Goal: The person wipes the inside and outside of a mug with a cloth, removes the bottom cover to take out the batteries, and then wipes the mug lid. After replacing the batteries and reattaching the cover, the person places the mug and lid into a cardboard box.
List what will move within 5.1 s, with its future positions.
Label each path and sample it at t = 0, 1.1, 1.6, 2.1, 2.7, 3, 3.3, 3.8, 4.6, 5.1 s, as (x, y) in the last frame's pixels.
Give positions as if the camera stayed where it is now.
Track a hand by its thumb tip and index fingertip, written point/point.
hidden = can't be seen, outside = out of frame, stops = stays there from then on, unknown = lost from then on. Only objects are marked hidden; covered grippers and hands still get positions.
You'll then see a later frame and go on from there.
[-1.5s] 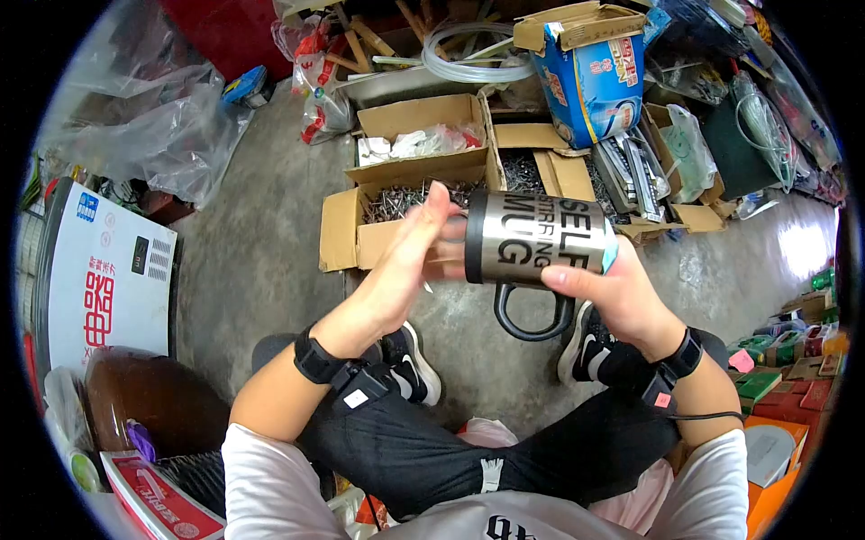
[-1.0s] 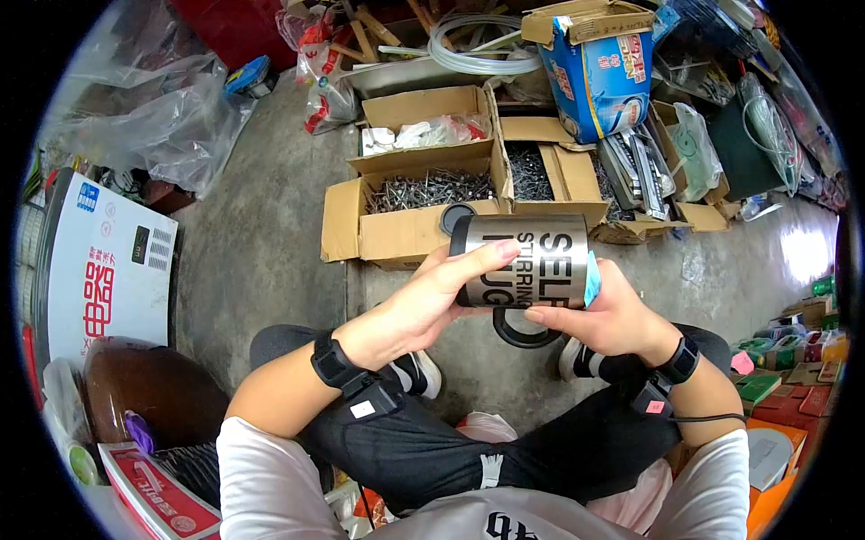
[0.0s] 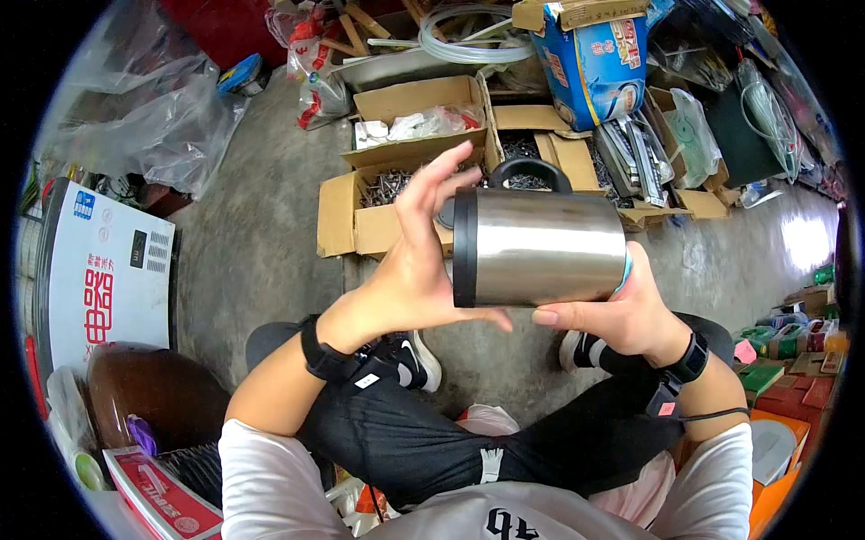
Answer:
stainless steel mug with black handle: (539, 248) (523, 258) (533, 266) (529, 252) (515, 264) (522, 268) (522, 277) (523, 260) (517, 275) (517, 270)
light blue cloth: (626, 271) (609, 288) hidden hidden hidden hidden (573, 341) (583, 337) hidden hidden
left hand: (517, 315)/(466, 161) (514, 298)/(471, 192) (509, 325)/(498, 213) (452, 211)/(497, 210) (496, 258)/(496, 232) (511, 306)/(475, 202) (509, 348)/(476, 195) (492, 339)/(480, 169) (501, 270)/(498, 224) (512, 293)/(486, 215)
right hand: (541, 323)/(530, 266) (535, 318)/(519, 283) (549, 329)/(532, 260) (564, 321)/(535, 287) (549, 347)/(504, 300) (559, 369)/(524, 279) (575, 385)/(525, 260) (530, 316)/(512, 248) (563, 332)/(563, 316) (519, 340)/(516, 301)

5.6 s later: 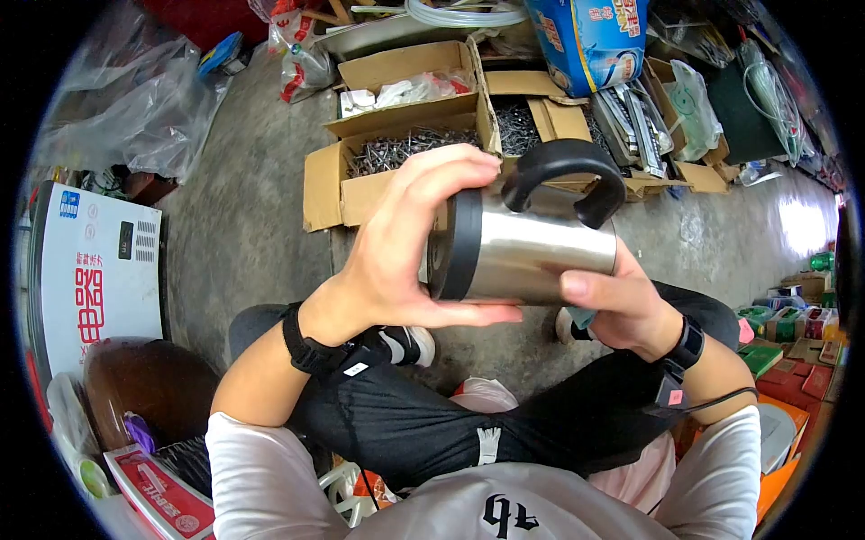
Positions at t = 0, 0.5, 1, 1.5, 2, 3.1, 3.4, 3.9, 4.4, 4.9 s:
stainless steel mug with black handle: (524, 246) (532, 212) (504, 258) (511, 254) (535, 241) (492, 248) (475, 242) (466, 258) (483, 244) (518, 229)
light blue cloth: (581, 317) (622, 263) (613, 275) (604, 288) (594, 303) (580, 219) (565, 220) (550, 243) hidden hidden
left hand: (505, 306)/(497, 171) (470, 215)/(450, 130) (472, 183)/(503, 216) (491, 255)/(465, 179) (510, 309)/(510, 236) (421, 174)/(467, 188) (400, 178)/(446, 182) (404, 189)/(450, 211) (412, 179)/(468, 200) (447, 138)/(486, 167)
right hand: (558, 285)/(519, 227) (541, 292)/(528, 226) (553, 328)/(545, 305) (538, 355)/(510, 245) (614, 286)/(546, 205) (538, 295)/(542, 283) (524, 290)/(489, 265) (516, 324)/(503, 291) (545, 308)/(530, 278) (555, 294)/(535, 272)

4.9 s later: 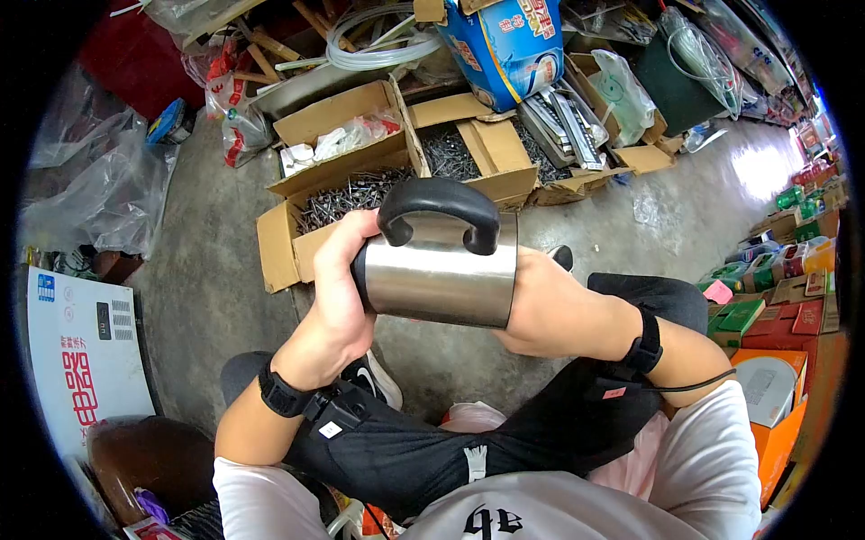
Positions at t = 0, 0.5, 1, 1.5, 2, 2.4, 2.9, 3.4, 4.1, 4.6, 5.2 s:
stainless steel mug with black handle: (438, 267) (441, 277) (446, 301) (442, 308) (444, 274) (436, 298) (432, 295) (444, 307) (457, 273) (446, 291) (438, 285)
left hand: (352, 200)/(398, 216) (360, 224)/(408, 219) (398, 353)/(380, 217) (409, 380)/(394, 249) (326, 210)/(435, 232) (390, 246)/(428, 257) (371, 263)/(406, 253) (432, 348)/(402, 247) (433, 326)/(412, 249) (406, 267)/(443, 264) (393, 273)/(430, 257)
right hand: (491, 318)/(465, 302) (494, 327)/(453, 309) (537, 394)/(435, 327) (471, 350)/(424, 304) (472, 361)/(475, 328) (469, 356)/(456, 328) (457, 377)/(446, 323) (469, 386)/(433, 316) (476, 347)/(448, 281) (468, 350)/(462, 318) (499, 333)/(473, 315)

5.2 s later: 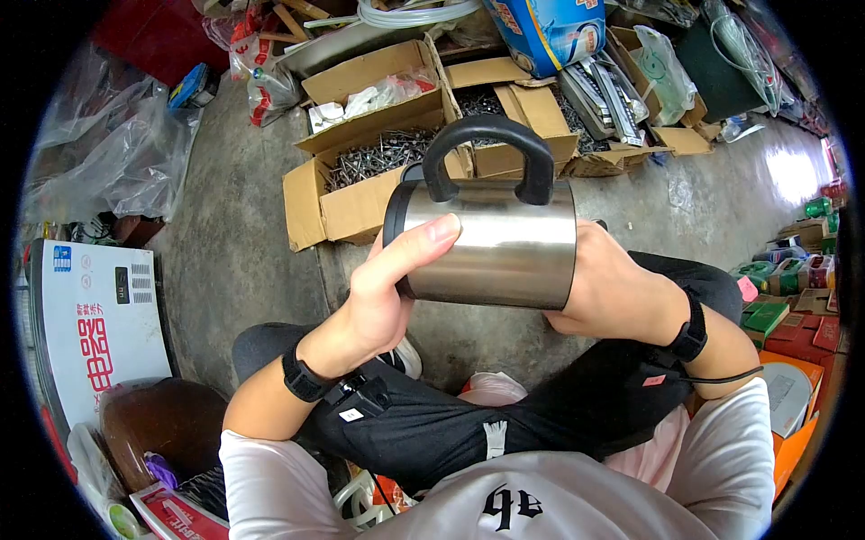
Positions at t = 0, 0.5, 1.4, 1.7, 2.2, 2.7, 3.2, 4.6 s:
stainless steel mug with black handle: (482, 243) (483, 244) (461, 215) (437, 202) (411, 186) (391, 203) (422, 236) (479, 271)
light blue cloth: hidden (560, 313) (594, 230) (583, 212) (573, 182) (621, 132) (618, 136) (542, 338)
left hand: (438, 225)/(475, 212) (454, 237)/(449, 196) (431, 235)/(422, 158) (381, 206)/(429, 183) (325, 176)/(383, 156) (318, 192)/(380, 175) (330, 204)/(400, 182) (431, 231)/(467, 240)
right hand: (543, 300)/(516, 278) (508, 349)/(470, 270) (611, 155)/(540, 172) (620, 136)/(552, 147) (646, 115)/(576, 114) (693, 99)/(636, 77) (703, 99)/(648, 76) (522, 372)/(548, 330)

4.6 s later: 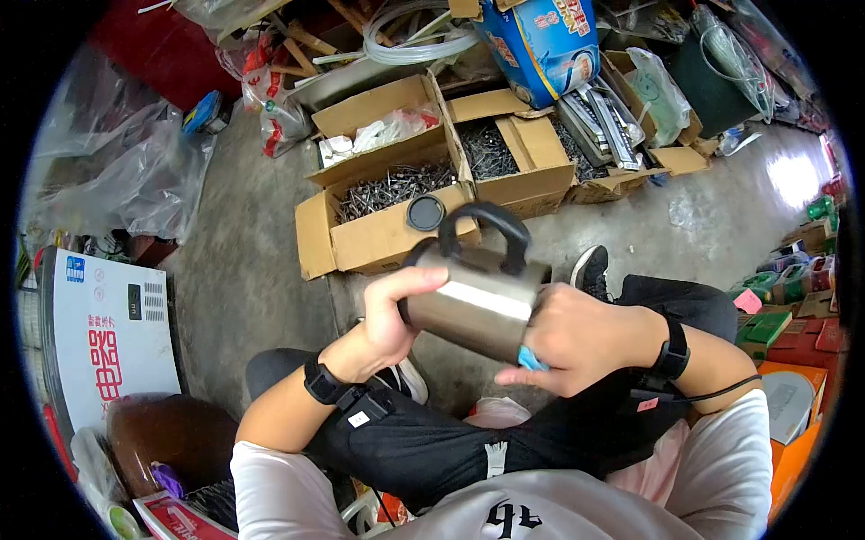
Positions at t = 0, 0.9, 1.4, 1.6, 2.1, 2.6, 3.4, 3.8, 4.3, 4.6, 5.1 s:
stainless steel mug with black handle: (473, 300) (433, 245) (445, 268) (426, 254) (410, 250) (454, 285) (468, 264) (473, 285) (462, 286) (461, 266) (480, 295)
light blue cloth: (531, 359) (562, 287) (532, 235) (522, 249) (502, 276) (521, 300) (557, 192) (498, 261) (472, 276) (497, 255) (493, 283)
left hand: (429, 265)/(463, 272) (414, 246)/(398, 199) (459, 302)/(412, 215) (450, 288)/(381, 200) (451, 281)/(353, 186) (490, 325)/(457, 231) (477, 314)/(434, 214) (488, 318)/(469, 237) (510, 317)/(458, 232) (498, 309)/(445, 221) (497, 326)/(471, 253)
right hand: (512, 390)/(537, 352) (582, 280)/(585, 277) (546, 194)/(516, 220) (552, 209)/(493, 246) (504, 297)/(489, 242) (518, 265)/(519, 291) (599, 171)/(554, 183) (502, 271)/(494, 214) (493, 317)/(463, 260) (515, 274)/(497, 225) (494, 294)/(488, 230)

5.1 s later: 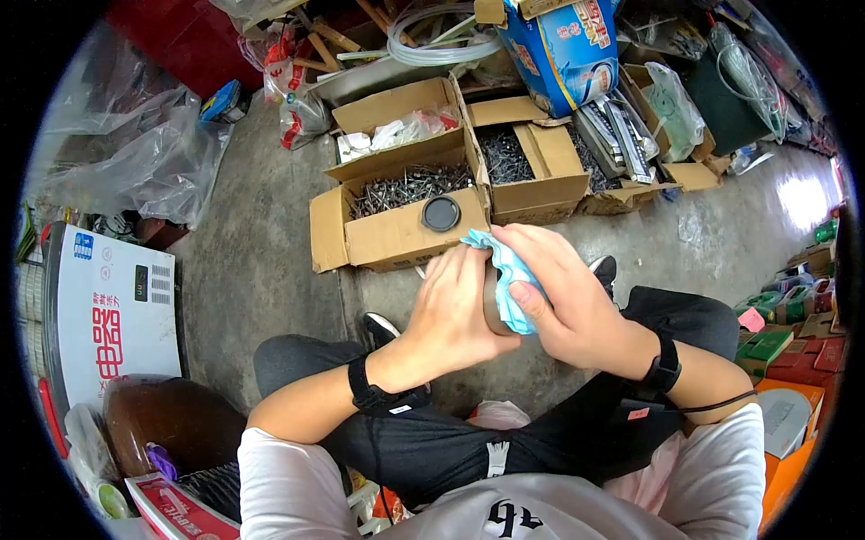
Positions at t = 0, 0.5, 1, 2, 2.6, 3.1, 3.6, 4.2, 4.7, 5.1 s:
stainless steel mug with black handle: (495, 294) (485, 278) (491, 302) (454, 260) (468, 272) (469, 286) (478, 252) (462, 267) (479, 282) (487, 301)
light blue cloth: (510, 281) (506, 264) (483, 273) (567, 216) (557, 211) (516, 288) (546, 275) (553, 289) (553, 296) (567, 300)
left hand: (509, 326)/(489, 252) (504, 315)/(476, 234) (515, 345)/(507, 263) (439, 230)/(470, 235) (445, 232)/(482, 238) (466, 240)/(493, 254) (421, 223)/(480, 242) (501, 336)/(452, 206) (509, 349)/(474, 225) (499, 321)/(462, 230)
right hand: (510, 291)/(508, 230) (505, 289)/(520, 228) (500, 322)/(473, 280) (568, 187)/(555, 200) (559, 226)/(535, 190) (531, 310)/(515, 270) (542, 273)/(543, 235) (536, 275)/(542, 251) (538, 274)/(532, 275) (548, 262)/(534, 264)

